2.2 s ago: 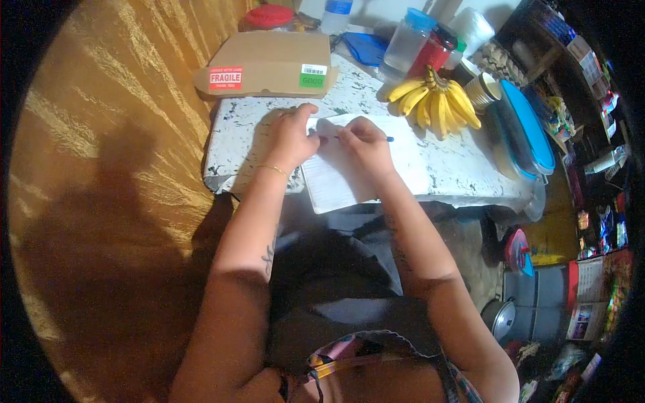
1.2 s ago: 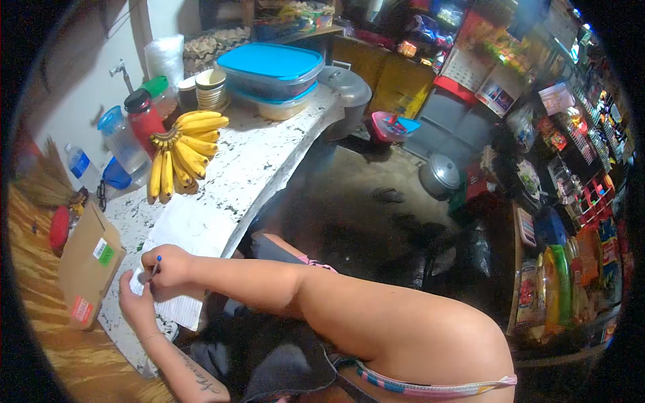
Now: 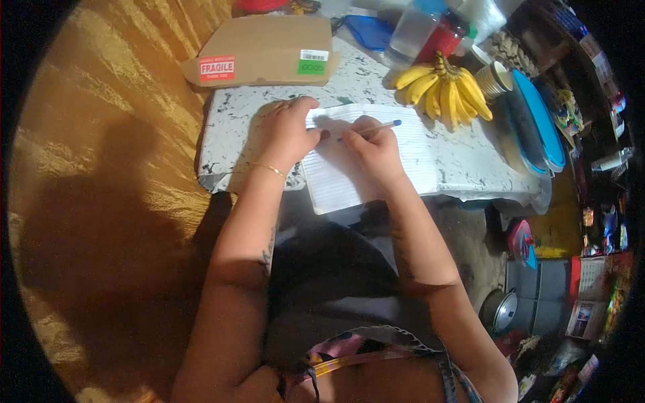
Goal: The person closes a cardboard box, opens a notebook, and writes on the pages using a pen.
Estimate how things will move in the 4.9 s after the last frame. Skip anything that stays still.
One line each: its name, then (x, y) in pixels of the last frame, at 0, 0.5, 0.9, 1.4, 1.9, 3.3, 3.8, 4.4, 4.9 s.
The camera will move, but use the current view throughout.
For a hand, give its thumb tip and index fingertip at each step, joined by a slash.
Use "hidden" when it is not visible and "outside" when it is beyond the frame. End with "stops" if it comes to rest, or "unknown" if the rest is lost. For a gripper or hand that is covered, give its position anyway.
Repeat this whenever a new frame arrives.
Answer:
clear ballpoint pen with blue ends: (370, 130) (361, 131) (362, 132) (380, 126) (363, 135) (357, 133) stops
right hand: (347, 134)/(349, 137) (340, 139)/(344, 140) (342, 136)/(347, 139) (352, 126)/(350, 125) (336, 142)/(336, 142) stops

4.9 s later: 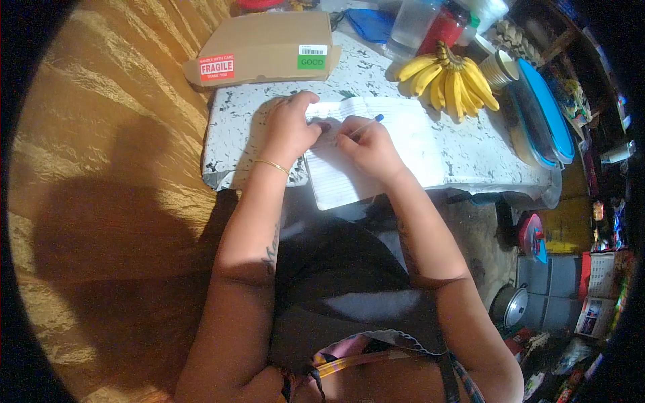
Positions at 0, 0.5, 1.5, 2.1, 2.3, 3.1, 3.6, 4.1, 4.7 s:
clear ballpoint pen with blue ends: (359, 129) (359, 130) (346, 139) (347, 137) (344, 139) (341, 138) (343, 138) stops
right hand: (341, 138)/(342, 139) (339, 138)/(340, 139) (319, 153)/(321, 152) (319, 151)/(322, 153) (318, 152)/(321, 153) (319, 152)/(321, 151) (320, 151)/(322, 150) (324, 148)/(325, 149) (328, 148)/(330, 149)

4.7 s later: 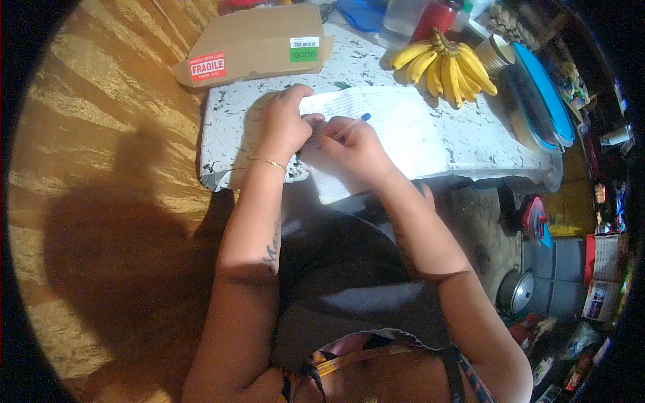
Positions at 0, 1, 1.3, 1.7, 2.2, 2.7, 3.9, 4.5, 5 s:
clear ballpoint pen with blue ends: (345, 129) (335, 117) (361, 125) (356, 135) (386, 127) (368, 131) (358, 135) (373, 127) (362, 135)
left hand: (317, 117)/(310, 94) (302, 117)/(304, 91) (304, 115)/(305, 91) (309, 112)/(305, 90) (317, 116)/(310, 94) stops
right hand: (325, 141)/(328, 141) (328, 145)/(328, 142) (343, 132)/(342, 127) (344, 136)/(347, 128) (357, 125)/(358, 123) (344, 135)/(343, 136) (335, 141)/(336, 139) (344, 132)/(343, 131) (340, 143)/(341, 140)

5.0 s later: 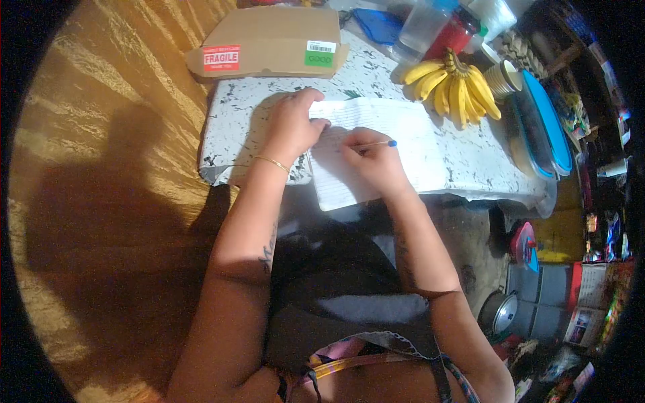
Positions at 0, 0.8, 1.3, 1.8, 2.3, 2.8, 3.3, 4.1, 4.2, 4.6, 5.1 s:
clear ballpoint pen with blue ends: (368, 146) (371, 144) (376, 143) (378, 143) (386, 144) (424, 141) (427, 144) (473, 190) (467, 188) (464, 180) (466, 181)
open lined notebook: (377, 150) (376, 151) (376, 150) (375, 151) (373, 150) (375, 153) (363, 147) (333, 126) (333, 129) (336, 132) (339, 132)
left hand: (323, 121)/(319, 99) (323, 120)/(319, 98) (323, 120)/(319, 99) (323, 121)/(317, 100) (323, 122)/(317, 98) (326, 121)/(321, 99) (309, 106)/(310, 88) (299, 98)/(297, 81) (299, 97)/(297, 81) (292, 100)/(292, 85) (298, 98)/(297, 83)
right hand: (345, 151)/(346, 149) (349, 149)/(350, 145) (351, 149)/(353, 148) (354, 147)/(356, 145) (361, 147)/(363, 146) (407, 129)/(403, 130) (388, 135)/(392, 134) (473, 188)/(472, 181) (467, 186)/(466, 180) (462, 181)/(459, 176) (464, 178)/(462, 175)

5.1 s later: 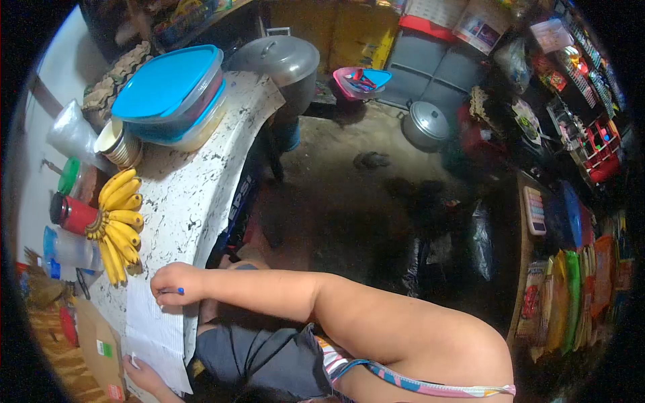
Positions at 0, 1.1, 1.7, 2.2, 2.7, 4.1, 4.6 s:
clear ballpoint pen with blue ends: (169, 291) (176, 288) (181, 299) (178, 301) (173, 297) (134, 348) (143, 347)
open lined notebook: (158, 330) (159, 340) (157, 342) (154, 348) stops
left hand: (134, 362)/(125, 357) (134, 362)/(128, 361) (135, 362)/(129, 362) (137, 360)/(128, 350) (141, 360)/(127, 343) stops
right hand: (163, 304)/(164, 297) (161, 292)/(164, 290) (166, 300)/(164, 297) (165, 303)/(164, 299) (157, 296)/(163, 291) (134, 355)/(137, 355) (144, 355)/(146, 354)

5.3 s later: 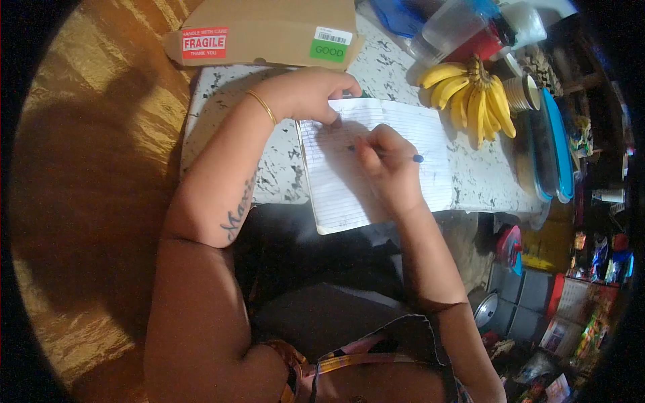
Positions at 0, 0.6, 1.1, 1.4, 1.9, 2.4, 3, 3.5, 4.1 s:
clear ballpoint pen with blue ends: (386, 153) (393, 152) (450, 153) (470, 178) (397, 210) (407, 199) (431, 173) (402, 191) (363, 231)
right hand: (359, 144)/(366, 150) (364, 142)/(370, 150) (447, 134)/(439, 140) (462, 156)/(457, 156) (364, 190)/(363, 189) (378, 183)/(377, 179) (430, 157)/(416, 153) (372, 184)/(372, 174) (338, 234)/(335, 227)

